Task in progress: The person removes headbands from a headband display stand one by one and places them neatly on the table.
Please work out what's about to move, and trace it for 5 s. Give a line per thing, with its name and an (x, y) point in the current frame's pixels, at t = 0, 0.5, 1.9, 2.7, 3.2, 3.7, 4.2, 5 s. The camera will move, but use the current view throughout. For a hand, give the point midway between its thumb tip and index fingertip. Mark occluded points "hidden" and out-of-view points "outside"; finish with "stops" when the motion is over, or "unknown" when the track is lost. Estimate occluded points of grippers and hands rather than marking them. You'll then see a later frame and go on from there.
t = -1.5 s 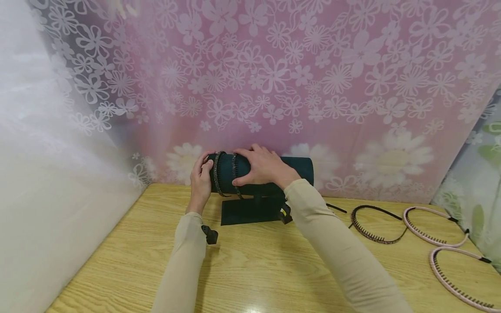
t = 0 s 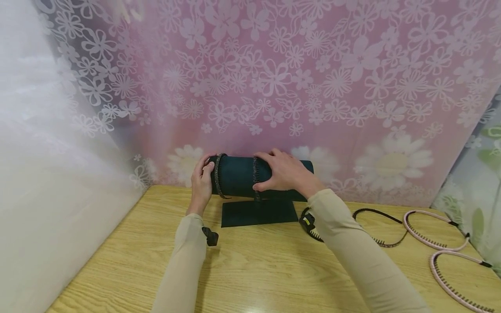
black toothed headband: (255, 177) (261, 177) (282, 179) (289, 179) (293, 180) (299, 180) (304, 180) (308, 179)
right hand: (259, 170) (264, 171) (285, 173) (292, 173) (296, 173) (301, 174) (306, 174) (312, 176)

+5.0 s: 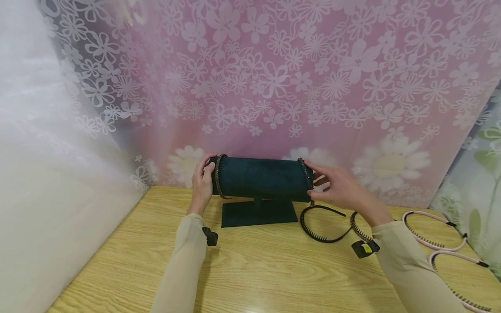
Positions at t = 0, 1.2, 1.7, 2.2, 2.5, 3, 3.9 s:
black toothed headband: (308, 179) (310, 178) (316, 176) (322, 179) (327, 184) (335, 200) (348, 227)
right hand: (311, 177) (317, 183) (323, 183) (331, 188) (337, 195) (345, 212) (358, 238)

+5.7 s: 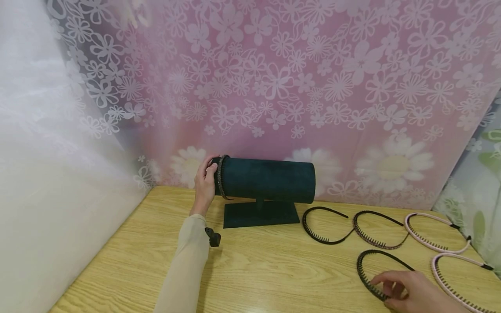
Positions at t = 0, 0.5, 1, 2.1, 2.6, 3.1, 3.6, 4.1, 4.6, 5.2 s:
right hand: (381, 294) (393, 297) (383, 258) (354, 203) (340, 193) (328, 184) (311, 174) (294, 167) (283, 164) (271, 164)

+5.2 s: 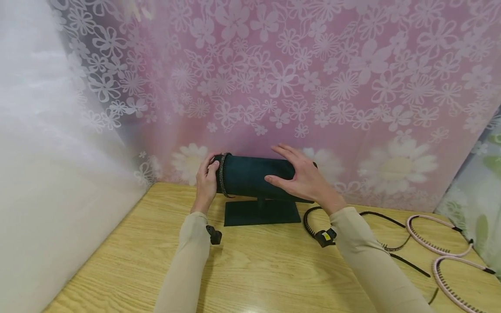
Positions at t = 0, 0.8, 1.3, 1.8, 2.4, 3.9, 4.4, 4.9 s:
right hand: (274, 163) (259, 161) (252, 162) (247, 164) (236, 163) (229, 164) stops

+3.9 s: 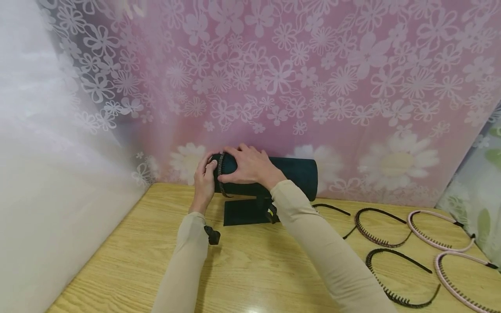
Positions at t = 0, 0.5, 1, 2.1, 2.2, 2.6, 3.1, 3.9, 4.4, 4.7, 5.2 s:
dark brown patterned headband: (221, 175) (223, 174) (223, 174) (234, 174) (235, 174) (241, 175) (245, 175) (250, 175) (254, 176) (256, 176) (260, 176)
right hand: (227, 163) (229, 162) (229, 164) (239, 164) (240, 164) (246, 164) (250, 164) (255, 164) (259, 165) (261, 165) (264, 165)

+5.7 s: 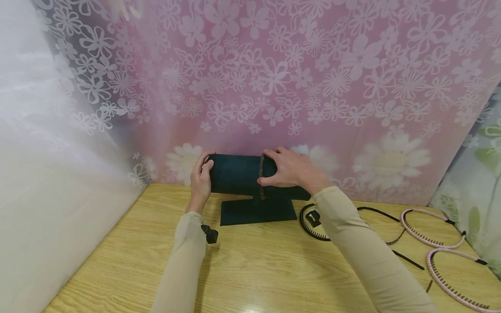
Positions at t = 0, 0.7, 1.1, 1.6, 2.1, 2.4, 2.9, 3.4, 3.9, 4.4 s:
dark brown patterned headband: (261, 177) (268, 177) (273, 177) (276, 178) (282, 178) (285, 179) (291, 179) (295, 179) (300, 179) (304, 180)
right hand: (265, 165) (272, 167) (277, 167) (281, 167) (285, 167) (289, 167) (294, 168) (298, 169) (302, 170) (305, 170)

